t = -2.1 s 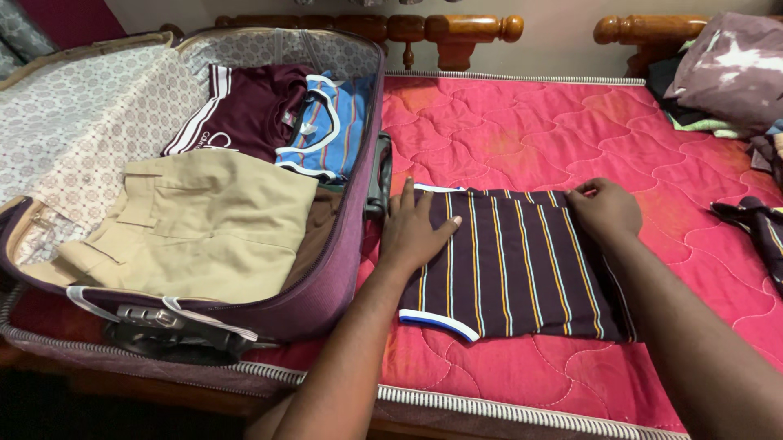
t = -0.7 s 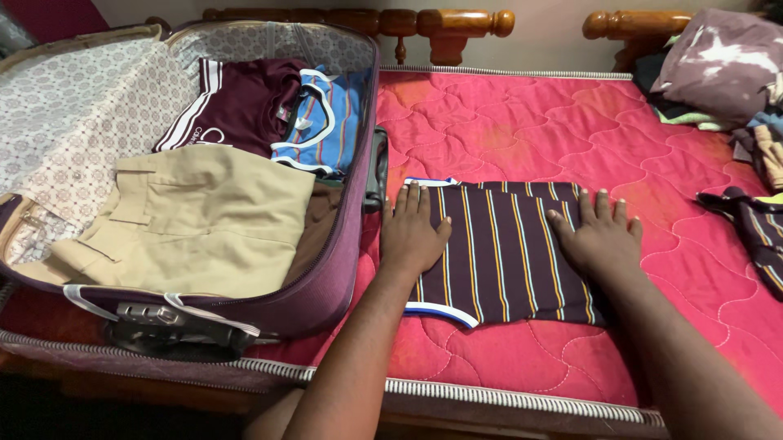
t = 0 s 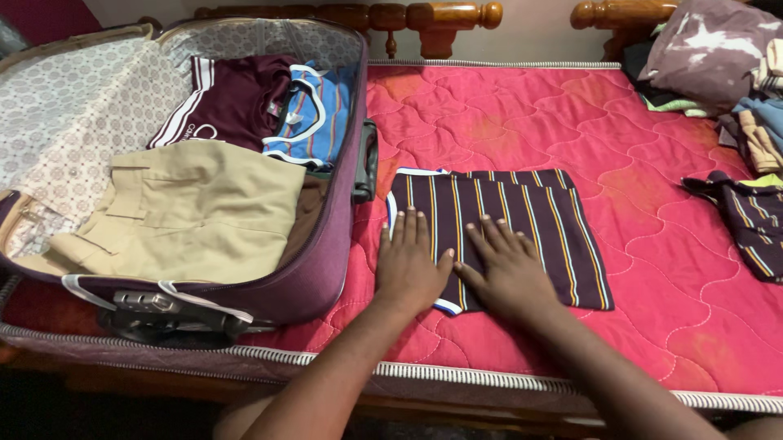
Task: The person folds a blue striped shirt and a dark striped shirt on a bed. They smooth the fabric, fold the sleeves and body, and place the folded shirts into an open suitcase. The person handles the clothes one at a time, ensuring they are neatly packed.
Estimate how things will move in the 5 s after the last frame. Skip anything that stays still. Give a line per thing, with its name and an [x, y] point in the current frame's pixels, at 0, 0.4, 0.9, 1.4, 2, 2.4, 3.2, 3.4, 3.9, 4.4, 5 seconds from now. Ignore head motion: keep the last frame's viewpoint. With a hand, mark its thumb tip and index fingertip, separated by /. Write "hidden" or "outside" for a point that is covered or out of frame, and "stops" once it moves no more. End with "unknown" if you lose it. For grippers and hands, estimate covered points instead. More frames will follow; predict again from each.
left hand: [450, 252]/[417, 212] [447, 253]/[411, 211] [464, 263]/[442, 226] [480, 273]/[461, 228] [478, 274]/[460, 227] [495, 308]/[453, 227] [494, 312]/[458, 227] [499, 310]/[459, 225] [483, 266]/[450, 224] [453, 254]/[418, 203] [456, 252]/[414, 205]
right hand: [463, 267]/[475, 225] [566, 259]/[590, 220] [591, 302]/[613, 309] [593, 300]/[615, 308] [610, 303]/[628, 314] [597, 308]/[617, 305] [484, 262]/[490, 224] [479, 261]/[494, 221] [525, 243]/[551, 207] [434, 216]/[429, 192] [407, 208]/[402, 184]

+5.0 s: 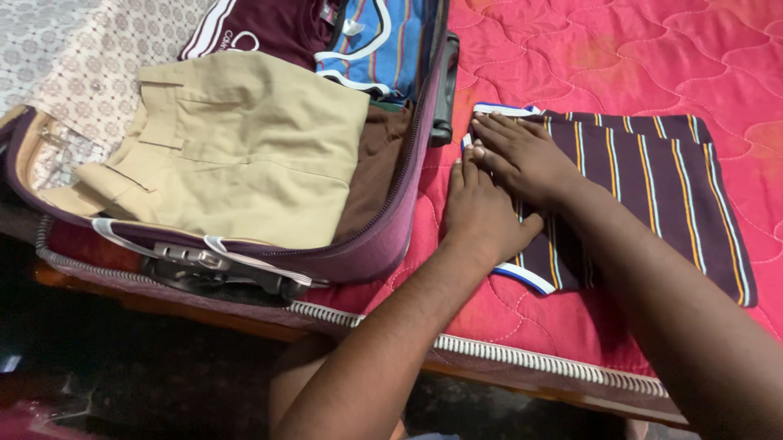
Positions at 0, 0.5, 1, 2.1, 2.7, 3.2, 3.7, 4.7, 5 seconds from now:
dark striped sleeveless shirt: [599, 202] [599, 202] [599, 202] [599, 202] [599, 202] [601, 206] [594, 206] [622, 213] [622, 213]
left hand: [541, 215]/[492, 149] [542, 211]/[492, 147] [541, 212]/[494, 146] [554, 221]/[521, 158] [550, 220]/[517, 159] [548, 221]/[514, 160] [536, 222]/[505, 160] [546, 227]/[531, 181] [728, 271]/[741, 238]
right hand: [483, 154]/[477, 120] [533, 165]/[535, 120] [573, 196]/[593, 146] [635, 287]/[656, 226] outside outside outside outside outside

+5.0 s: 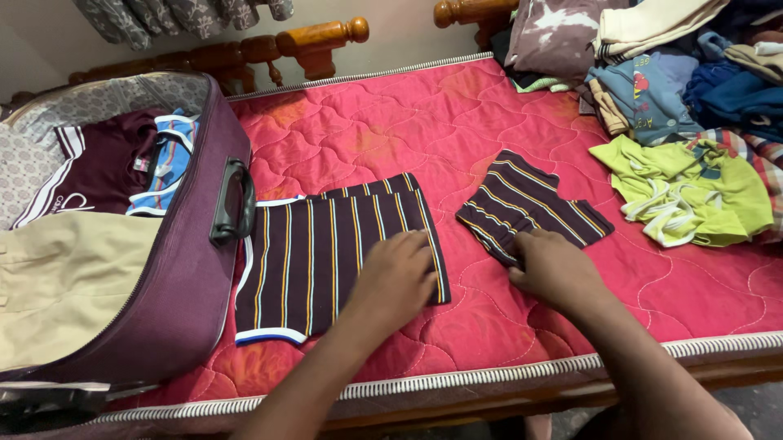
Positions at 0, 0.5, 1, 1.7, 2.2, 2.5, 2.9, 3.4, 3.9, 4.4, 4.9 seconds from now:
dark striped shorts: [529, 210] [540, 204] [566, 224] [540, 150] [512, 185] [516, 190] [519, 205] [510, 202] [483, 210] [466, 209] [462, 211]
left hand: [432, 275]/[430, 250] [472, 220]/[471, 213] [502, 165]/[503, 164] [490, 181]/[494, 177] [477, 240]/[476, 230] [478, 243]/[480, 241] [489, 260]/[486, 254] [546, 285]/[516, 228] [478, 235]/[471, 214] [435, 234]/[441, 219] [434, 235]/[443, 222]
right hand: [513, 274]/[519, 254] [539, 238]/[545, 227] [657, 186]/[646, 168] [601, 185]/[592, 174] [557, 221]/[580, 234] [560, 223]/[577, 223] [566, 240]/[587, 211] [553, 233]/[575, 202] [512, 229]/[505, 181] [486, 266]/[479, 235] [483, 277]/[480, 262]

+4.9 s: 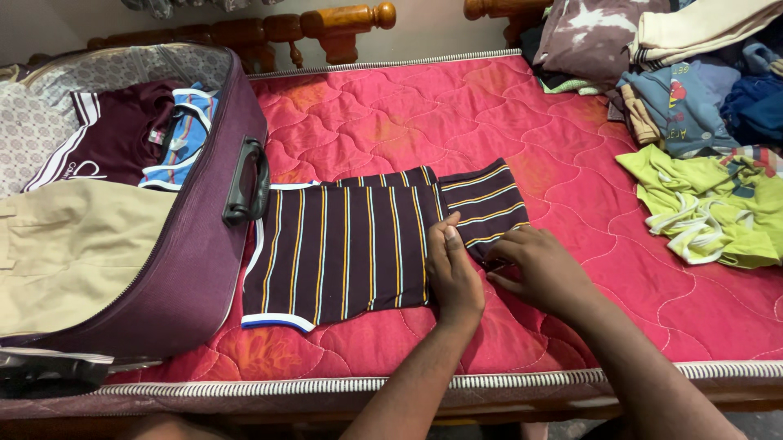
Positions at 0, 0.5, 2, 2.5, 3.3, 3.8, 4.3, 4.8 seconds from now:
dark striped shorts: [482, 208] [482, 206] [543, 256] stops
left hand: [448, 231]/[457, 218] [448, 230]/[459, 220] [492, 225]/[474, 200] [499, 245]/[479, 221] [491, 275]/[478, 253] [493, 270]/[481, 245] [548, 284]/[493, 229] [530, 283]/[488, 227]
right hand: [494, 278]/[492, 262] [501, 272]/[491, 262] [609, 218]/[619, 209] [592, 236]/[607, 225] [597, 241]/[604, 230] [592, 236]/[605, 229] [597, 239]/[603, 227] [517, 267]/[511, 241]

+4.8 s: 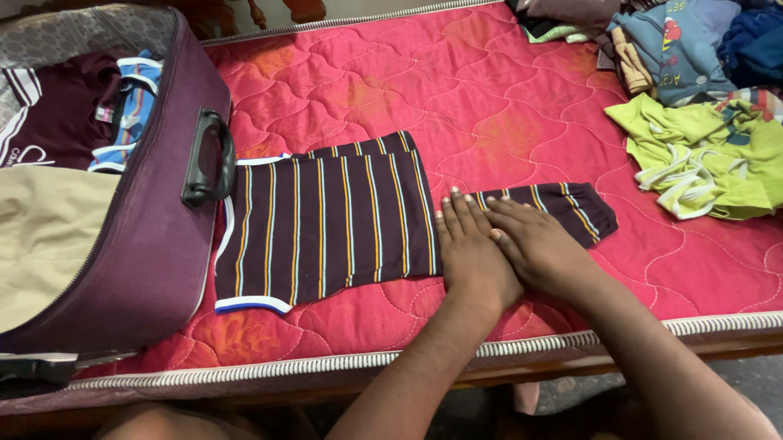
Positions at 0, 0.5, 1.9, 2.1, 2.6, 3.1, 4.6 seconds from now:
dark striped sleeveless shirt: [327, 221] [327, 221] [327, 221] [327, 221] [327, 221] [327, 221] [348, 224]
dark striped shorts: [536, 220] [536, 220] [536, 220] [536, 220] [536, 220] [534, 220] [614, 200]
left hand: [515, 249]/[470, 192] [541, 259]/[463, 193] [524, 232]/[472, 187] [517, 234]/[480, 186] [511, 233]/[478, 191] [508, 232]/[473, 190] [449, 201]/[436, 173]
right hand: [501, 233]/[494, 205] [555, 217]/[556, 175] [565, 212]/[562, 175] [558, 215]/[558, 177] [530, 226]/[534, 186] [570, 204]/[602, 178] [665, 172]/[670, 174]

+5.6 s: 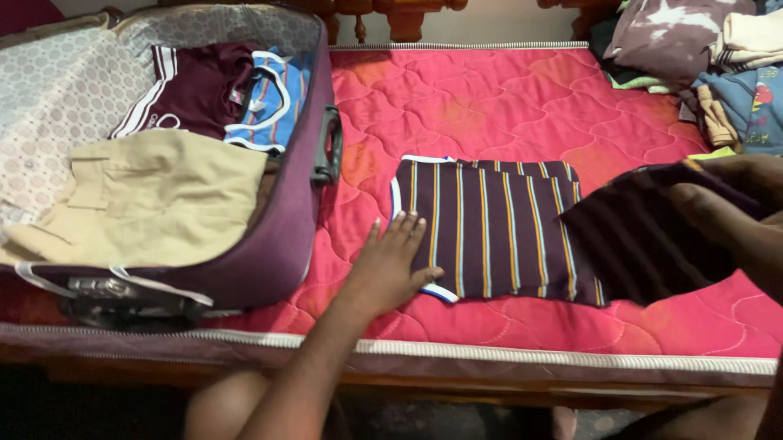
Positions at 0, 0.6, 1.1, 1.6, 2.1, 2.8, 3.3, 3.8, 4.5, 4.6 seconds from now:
dark striped sleeveless shirt: [492, 230] [486, 231] [486, 231] [486, 231] [492, 233] [469, 228] [427, 219] [428, 233] stops
dark striped shorts: [661, 232] [440, 226] [432, 223] [429, 222] [429, 222] [429, 222] hidden hidden hidden hidden
left hand: [442, 271]/[420, 216] [396, 233]/[382, 210] [400, 238]/[394, 210] [417, 254]/[390, 214] [417, 242]/[394, 212] [414, 257]/[402, 221] [387, 239]/[379, 212] [410, 253]/[362, 197] [394, 269]/[358, 210] [386, 266]/[362, 207]
right hand: [681, 191]/[668, 179] [432, 177]/[433, 175] [433, 170]/[438, 160] [411, 227]/[427, 186] [559, 232]/[584, 236] [497, 218]/[496, 170] [398, 262]/[409, 224] [427, 177]/[430, 163] [407, 163]/[414, 159] [409, 154]/[416, 150]

